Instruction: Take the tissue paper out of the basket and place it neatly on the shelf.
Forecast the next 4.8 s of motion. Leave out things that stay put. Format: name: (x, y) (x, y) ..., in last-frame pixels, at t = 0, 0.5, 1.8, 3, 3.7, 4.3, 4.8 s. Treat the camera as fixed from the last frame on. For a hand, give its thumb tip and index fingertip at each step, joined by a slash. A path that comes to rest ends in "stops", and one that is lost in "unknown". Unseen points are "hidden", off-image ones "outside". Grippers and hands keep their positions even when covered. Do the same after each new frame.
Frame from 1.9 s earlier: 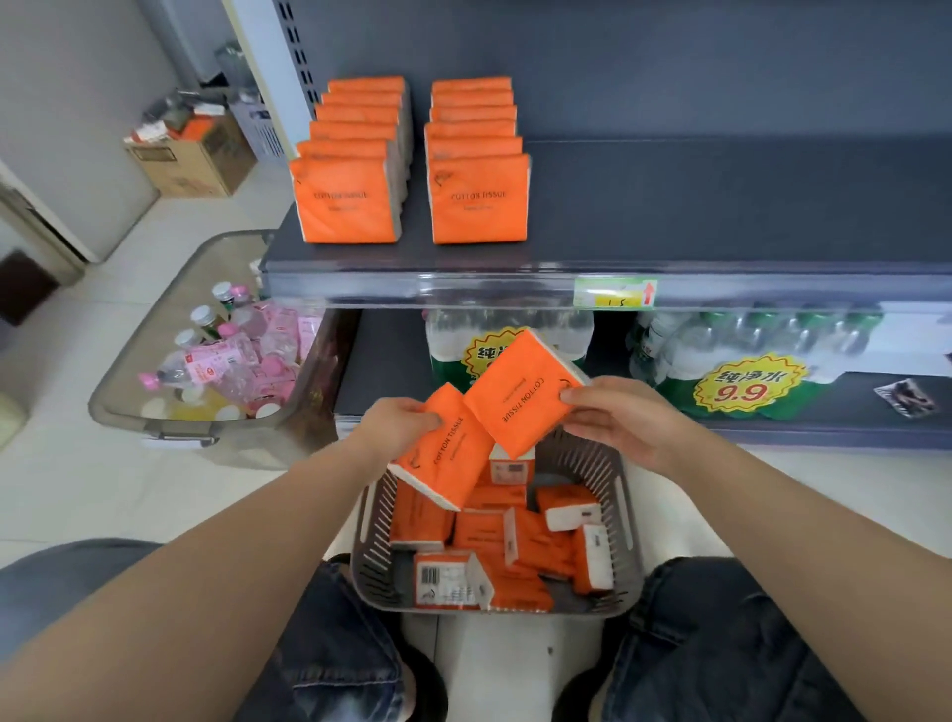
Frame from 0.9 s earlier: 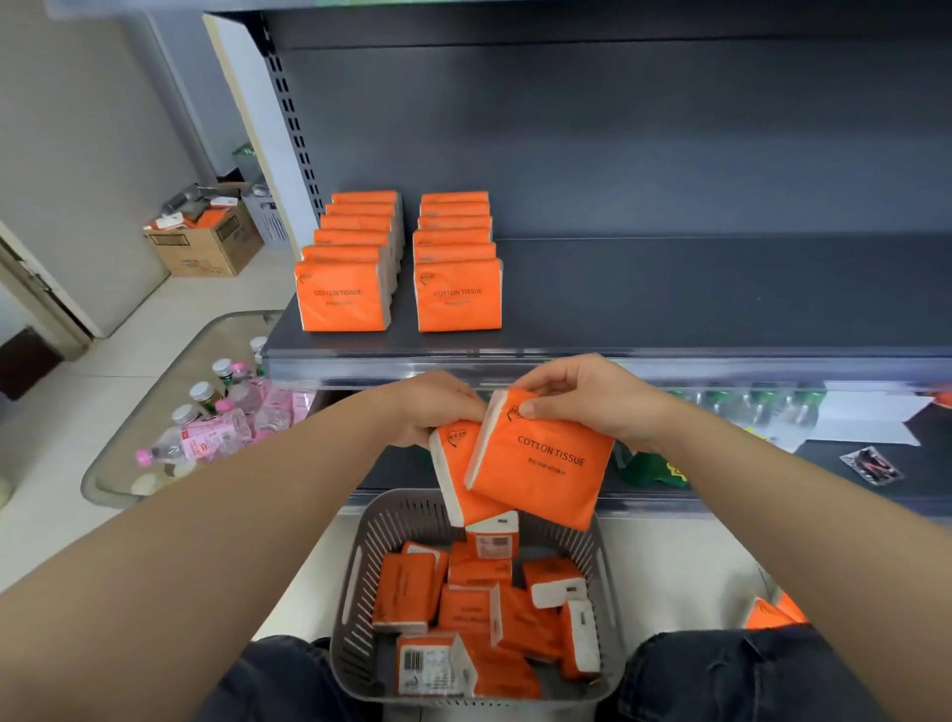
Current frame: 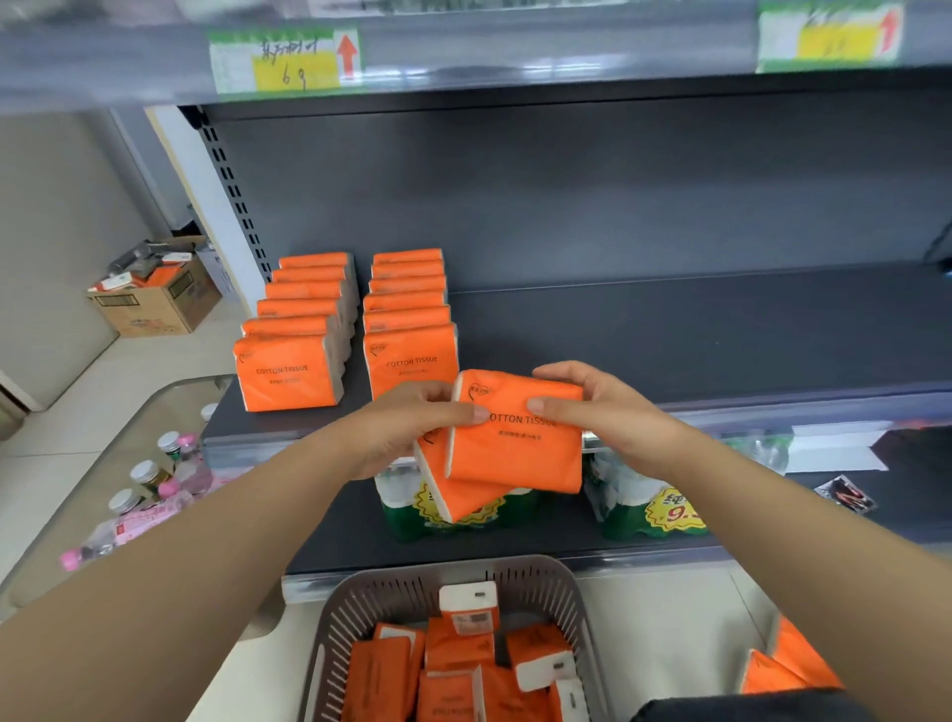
orange tissue pack: (458, 485) (493, 393) (532, 255) (505, 250) stops
orange tissue pack: (516, 432) (553, 344) (528, 283) (509, 281) stops
left hand: (488, 417)/(487, 404) (530, 314)/(505, 300) (524, 270)/(509, 267) (510, 270)/(482, 264) (507, 253)/(486, 223) (485, 279)/(474, 235) (451, 342)/(439, 284)
right hand: (526, 403)/(527, 377) (564, 333)/(548, 329) (535, 269)/(538, 269) (513, 272)/(523, 257) (511, 254)/(524, 224) (493, 273)/(510, 232) (468, 343)/(488, 285)

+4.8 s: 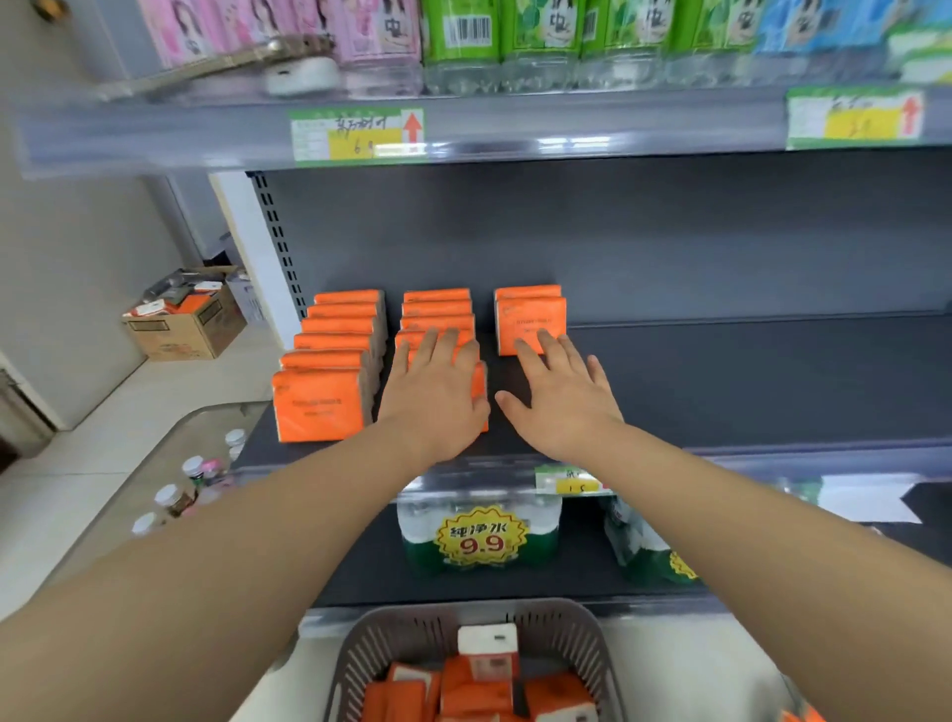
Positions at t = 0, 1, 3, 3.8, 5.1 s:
orange tissue pack: (394, 701) (394, 701) outside outside (379, 641)
orange tissue pack: (488, 652) (488, 652) (485, 676) (483, 680) (463, 681)
left hand: (483, 386)/(473, 330) (420, 648)/(412, 568) outside/(398, 691) (411, 720)/(407, 686) (414, 598)/(407, 596)
right hand: (500, 388)/(519, 331) (465, 642)/(481, 555) (512, 675)/(505, 659) (532, 673)/(516, 651) (489, 645)/(493, 616)

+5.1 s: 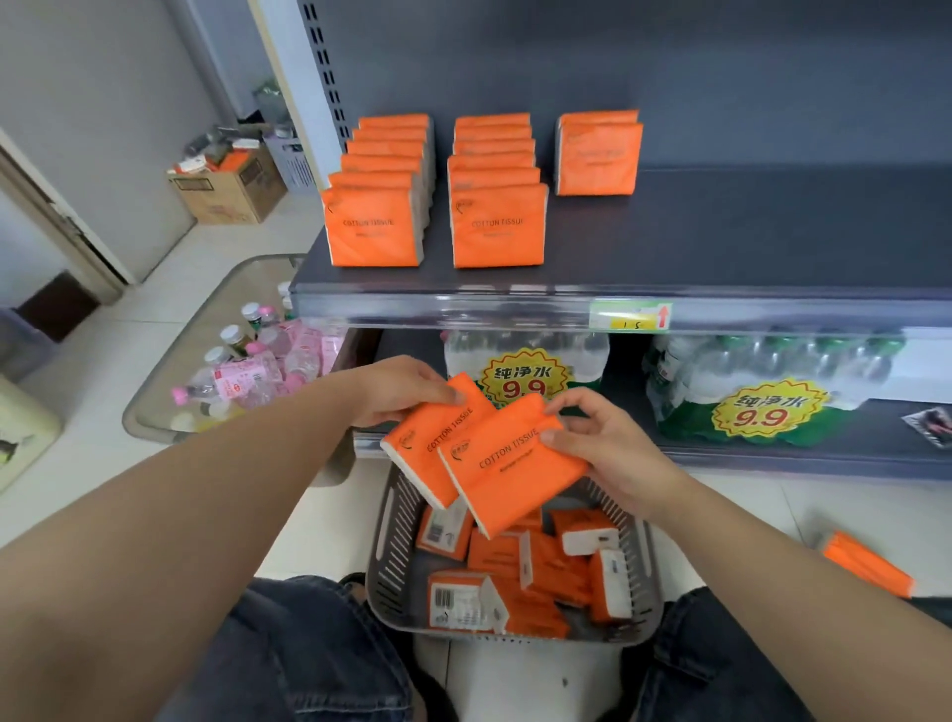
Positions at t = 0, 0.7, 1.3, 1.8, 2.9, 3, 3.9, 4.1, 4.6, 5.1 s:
orange tissue pack: (431, 439) (475, 394) (568, 264) (595, 204) (612, 138) stops
orange tissue pack: (510, 463) (541, 393) (621, 281) (640, 231) (603, 208) (599, 209) (596, 216) (597, 216) (606, 206) (606, 206)
left hand: (465, 402)/(458, 403) (569, 321)/(549, 341) (591, 184)/(598, 231) (642, 189)/(626, 187) (595, 170)/(597, 137) (591, 170)/(595, 136) (598, 173)/(583, 157) (600, 158)/(583, 144) (633, 166)/(607, 117) (618, 217)/(610, 150)
right hand: (537, 437)/(542, 414) (589, 347)/(573, 340) (685, 229)/(673, 238) (702, 171)/(686, 179) (642, 167)/(640, 148) (637, 168)/(638, 150) (633, 178)/(640, 158) (641, 161)/(660, 146) (647, 158)/(665, 108) (625, 223)/(652, 155)

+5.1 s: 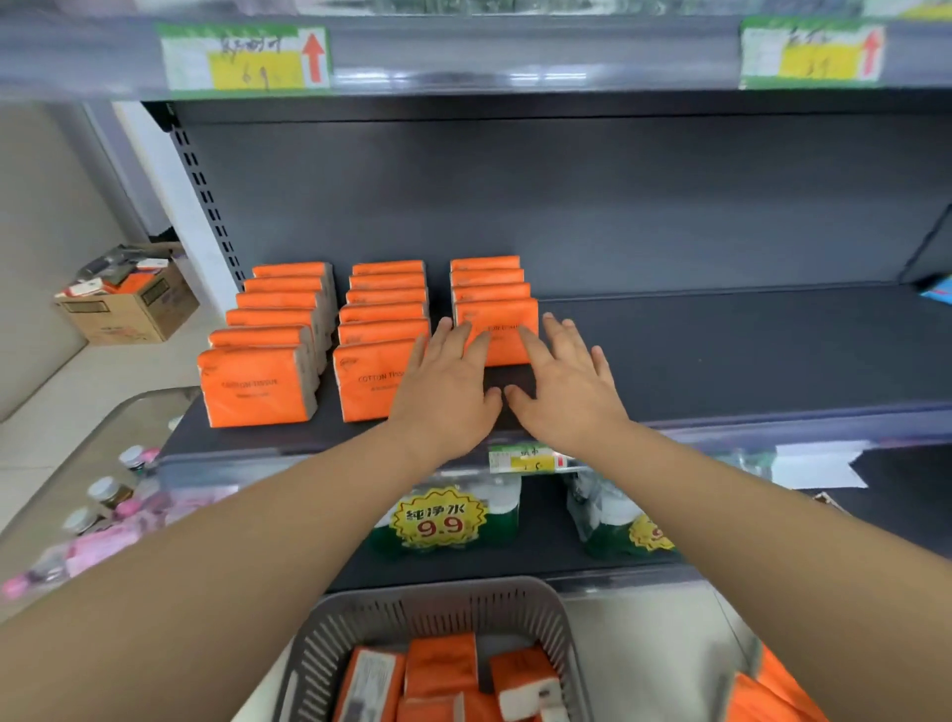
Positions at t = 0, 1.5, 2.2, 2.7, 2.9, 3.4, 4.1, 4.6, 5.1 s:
orange tissue pack: (442, 664) (442, 664) (442, 664) (447, 661) (447, 662) (449, 664) (461, 680) (460, 707) (457, 703)
orange tissue pack: (525, 682) (525, 682) (525, 682) (518, 687) (519, 687) (512, 678) (487, 630) (487, 629) (491, 600)
left hand: (497, 381)/(485, 318) (425, 713)/(421, 628) (417, 705)/(427, 643) (416, 695)/(431, 632) (408, 698)/(431, 636) (419, 680)/(428, 649) (452, 679)/(462, 641) (466, 680)/(468, 634) (443, 628)/(436, 631)
right hand: (506, 384)/(524, 319) outside/(499, 644) outside/(512, 667) outside/(521, 673) outside/(524, 677) (525, 686)/(523, 660) (483, 646)/(494, 614) (463, 643)/(465, 595) (457, 589)/(465, 555)

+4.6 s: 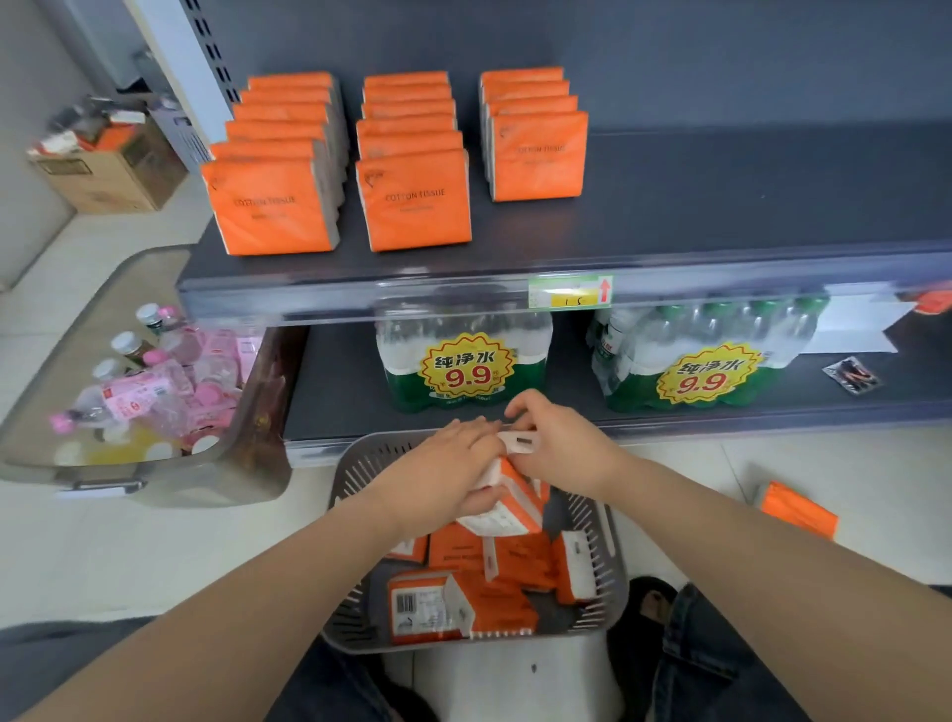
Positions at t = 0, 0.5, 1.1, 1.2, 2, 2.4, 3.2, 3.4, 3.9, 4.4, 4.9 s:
orange tissue pack: (503, 502) (506, 489) (505, 414) (516, 407) (579, 180) (553, 128) (544, 112) (550, 121) (546, 136) stops
orange tissue pack: (521, 451) (527, 424) (524, 356) (534, 349) (639, 149) (620, 135) (564, 161) (557, 171) (552, 194) stops
left hand: (505, 485)/(505, 452) (487, 435)/(479, 439) (458, 354)/(457, 372) (467, 346)/(459, 360) (639, 137)/(629, 151) (614, 119)/(610, 131) (534, 163)/(533, 136) (530, 173)/(542, 130) (538, 185)/(522, 141) (536, 189)/(511, 151) (523, 160)/(514, 99)
right hand: (502, 455)/(503, 417) (501, 402)/(504, 379) (527, 406)/(533, 385) (536, 392)/(548, 372) (628, 192)/(650, 131) (635, 171)/(611, 124) (590, 158)/(593, 152) (576, 187)/(588, 149) (557, 186)/(564, 159) (564, 179)/(577, 162) (592, 165)/(620, 102)

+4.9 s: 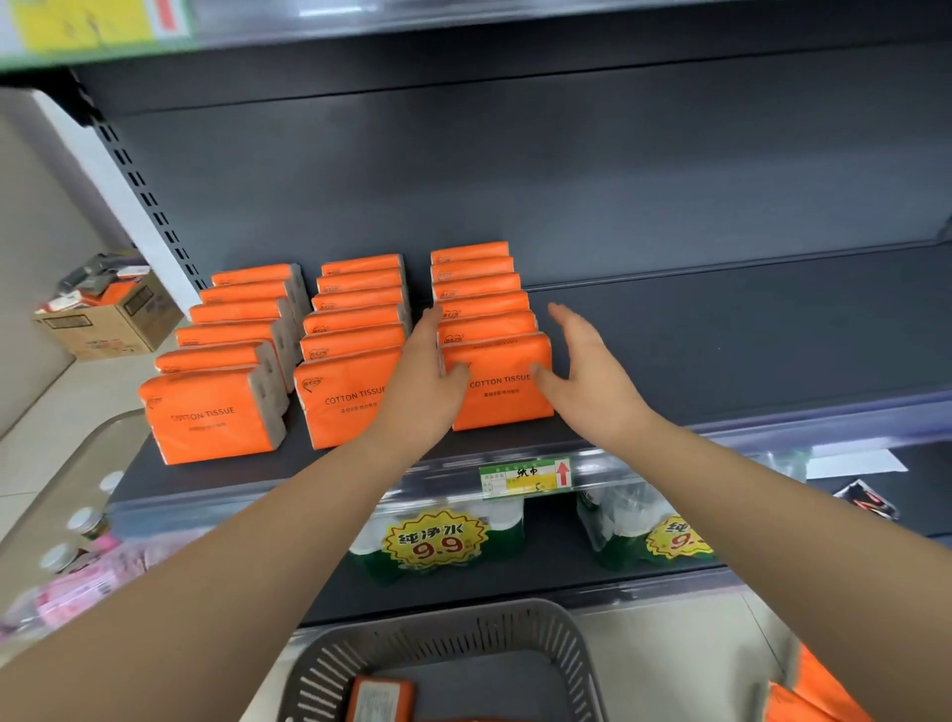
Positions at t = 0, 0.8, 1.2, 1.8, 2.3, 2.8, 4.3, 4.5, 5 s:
orange tissue pack: outside outside outside outside outside outside outside outside (399, 716)
orange tissue pack: outside outside outside outside outside outside outside (519, 706) (525, 669)
left hand: (460, 361)/(447, 303) (425, 561)/(407, 454) (396, 717)/(379, 599) outside/(398, 698) outside outside outside/(469, 711) (427, 700)/(446, 686) (375, 706)/(355, 702)
right hand: (529, 361)/(552, 297) (471, 556)/(472, 446) (443, 713)/(447, 587) outside/(464, 691) outside outside (542, 695)/(516, 676) (540, 684)/(527, 671) (544, 672)/(553, 664)

